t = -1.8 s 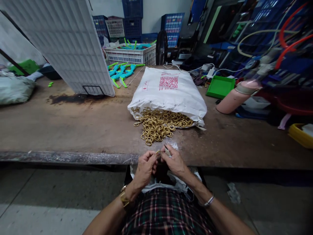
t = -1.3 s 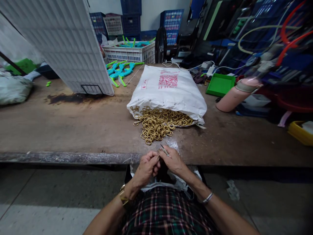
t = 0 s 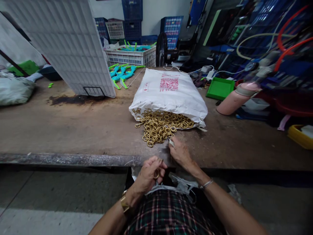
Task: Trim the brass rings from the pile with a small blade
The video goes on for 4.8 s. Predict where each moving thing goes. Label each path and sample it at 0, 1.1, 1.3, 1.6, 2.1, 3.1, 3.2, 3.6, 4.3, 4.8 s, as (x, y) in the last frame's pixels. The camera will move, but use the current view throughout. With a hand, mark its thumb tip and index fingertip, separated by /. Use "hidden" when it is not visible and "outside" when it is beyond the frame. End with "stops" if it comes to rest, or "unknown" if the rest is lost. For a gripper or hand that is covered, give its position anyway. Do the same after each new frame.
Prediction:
small blade with pale handle: (171, 142) (172, 142) (178, 142) (175, 147) (171, 152) stops
brass ring: hidden (170, 137) (172, 140) (165, 149) (163, 154) stops
left hand: (161, 159)/(165, 167) (157, 158)/(155, 163) (159, 156)/(157, 161) (163, 150)/(161, 146) (163, 152)/(162, 153) (162, 155)/(160, 160) (162, 155)/(160, 160) (163, 155)/(161, 160) (161, 155)/(160, 160) (160, 154)/(158, 160)
right hand: (170, 144)/(168, 143) (172, 143)/(169, 142) (174, 140)/(173, 144) (168, 149)/(170, 153) (163, 154)/(166, 157) (162, 151)/(165, 158) (162, 151)/(165, 158) stops

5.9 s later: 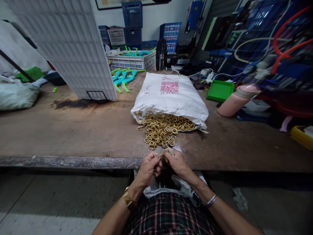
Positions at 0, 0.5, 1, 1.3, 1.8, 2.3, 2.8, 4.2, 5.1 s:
small blade with pale handle: (171, 152) (165, 159) (163, 159) (167, 153) (172, 141) (173, 144) (176, 151) (170, 152) (167, 153)
bunch of brass rings: hidden hidden hidden hidden (154, 170) (154, 168) (154, 162) hidden hidden
brass ring: hidden hidden hidden hidden hidden (170, 147) (169, 154) (163, 159) (159, 157)
left hand: (159, 155)/(159, 161) (159, 154)/(159, 159) (159, 155)/(159, 159) (160, 158)/(161, 162) (159, 157)/(160, 161) (158, 155)/(159, 160) (163, 158)/(163, 154) (163, 161)/(166, 162) (159, 155)/(159, 159)
right hand: (164, 152)/(166, 158) (165, 160)/(161, 161) (166, 161)/(162, 159) (172, 156)/(167, 153) (172, 141)/(172, 140) (175, 145)/(172, 143) (170, 149)/(171, 154) (164, 155)/(165, 158) (160, 153)/(163, 160)

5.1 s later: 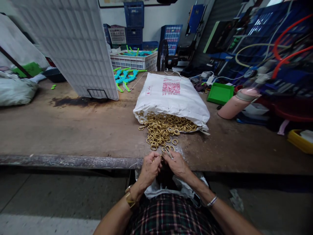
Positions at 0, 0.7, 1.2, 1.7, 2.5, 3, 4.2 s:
left hand: (162, 156)/(162, 160) (161, 161)/(166, 156) (164, 160)/(168, 160) (164, 153)/(163, 157) (164, 152)/(164, 157) (161, 154)/(162, 152) (168, 153)/(167, 157)

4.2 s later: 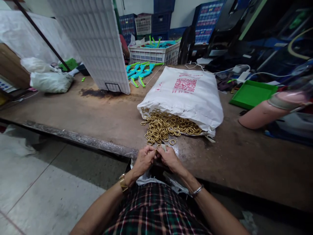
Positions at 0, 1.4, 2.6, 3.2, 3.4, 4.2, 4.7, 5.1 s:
small blade with pale handle: hidden (157, 154) (173, 156) (186, 157) (186, 157) (177, 159) stops
brass ring: (156, 151) (150, 154) hidden hidden hidden hidden hidden hidden
left hand: (157, 150)/(157, 153) (151, 155)/(149, 161) (166, 184)/(167, 182) (183, 192)/(179, 193) (186, 195)/(181, 195) (175, 196)/(170, 194) (175, 198)/(171, 197) (172, 197)/(169, 195)

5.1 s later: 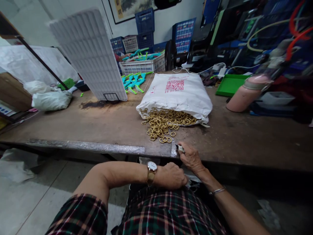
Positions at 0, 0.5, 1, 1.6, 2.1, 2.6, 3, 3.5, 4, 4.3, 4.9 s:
small blade with pale handle: (180, 149) (180, 135) (173, 134) (175, 134) (178, 139) (172, 144) (171, 143) (168, 150) (173, 145) (172, 138) (175, 137)
brass ring: hidden hidden hidden hidden (161, 138) (164, 143) (164, 146) (163, 146) (165, 148) (163, 149) (157, 150)
left hand: (182, 181)/(179, 181) (150, 144)/(152, 143) (142, 123)/(142, 120) (152, 125)/(154, 123) (160, 137)/(161, 136) (164, 143)/(164, 147) (163, 144)/(163, 150) (163, 144)/(162, 148) (165, 147)/(165, 153) (163, 146)/(164, 152) (159, 141)/(160, 145)
right hand: (181, 148)/(177, 145) (179, 135)/(178, 134) (173, 135)/(173, 133) (177, 135)/(174, 131) (172, 136)/(171, 136) (165, 142)/(164, 145) (166, 142)/(165, 147) (170, 153)/(165, 150) (176, 149)/(173, 146) (172, 139)/(173, 138) (174, 138)/(172, 138)

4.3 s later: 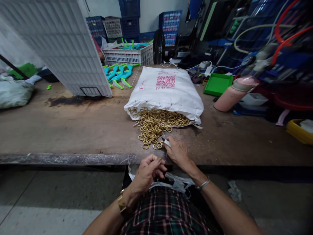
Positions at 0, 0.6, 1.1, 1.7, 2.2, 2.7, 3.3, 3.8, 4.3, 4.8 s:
small blade with pale handle: (166, 142) (169, 142) (166, 150) (167, 148) (160, 157) (168, 147) (161, 143) (163, 150) stops
brass ring: (160, 161) (153, 162) hidden hidden hidden hidden (147, 165) hidden hidden hidden
brass ring: hidden (166, 142) (157, 153) (158, 155) (156, 154) (159, 159) (148, 162) hidden hidden hidden
brass ring: hidden hidden (156, 146) (156, 146) (156, 146) (156, 146) (156, 146) (155, 154) stops
left hand: (161, 158)/(161, 163) (155, 151)/(156, 154) (157, 153)/(157, 157) (156, 154)/(157, 159) (155, 154)/(155, 158) (158, 158)/(159, 165) (151, 153)/(151, 156) (154, 152)/(153, 156) (155, 154)/(155, 158) (152, 153)/(152, 159)
right hand: (167, 144)/(167, 142) (168, 143)/(167, 142) (159, 149)/(160, 155) (160, 148)/(160, 153) (163, 160)/(158, 160) (168, 149)/(166, 147) (163, 145)/(162, 143) (158, 150)/(157, 152) (155, 150)/(157, 156) (155, 150)/(156, 155)

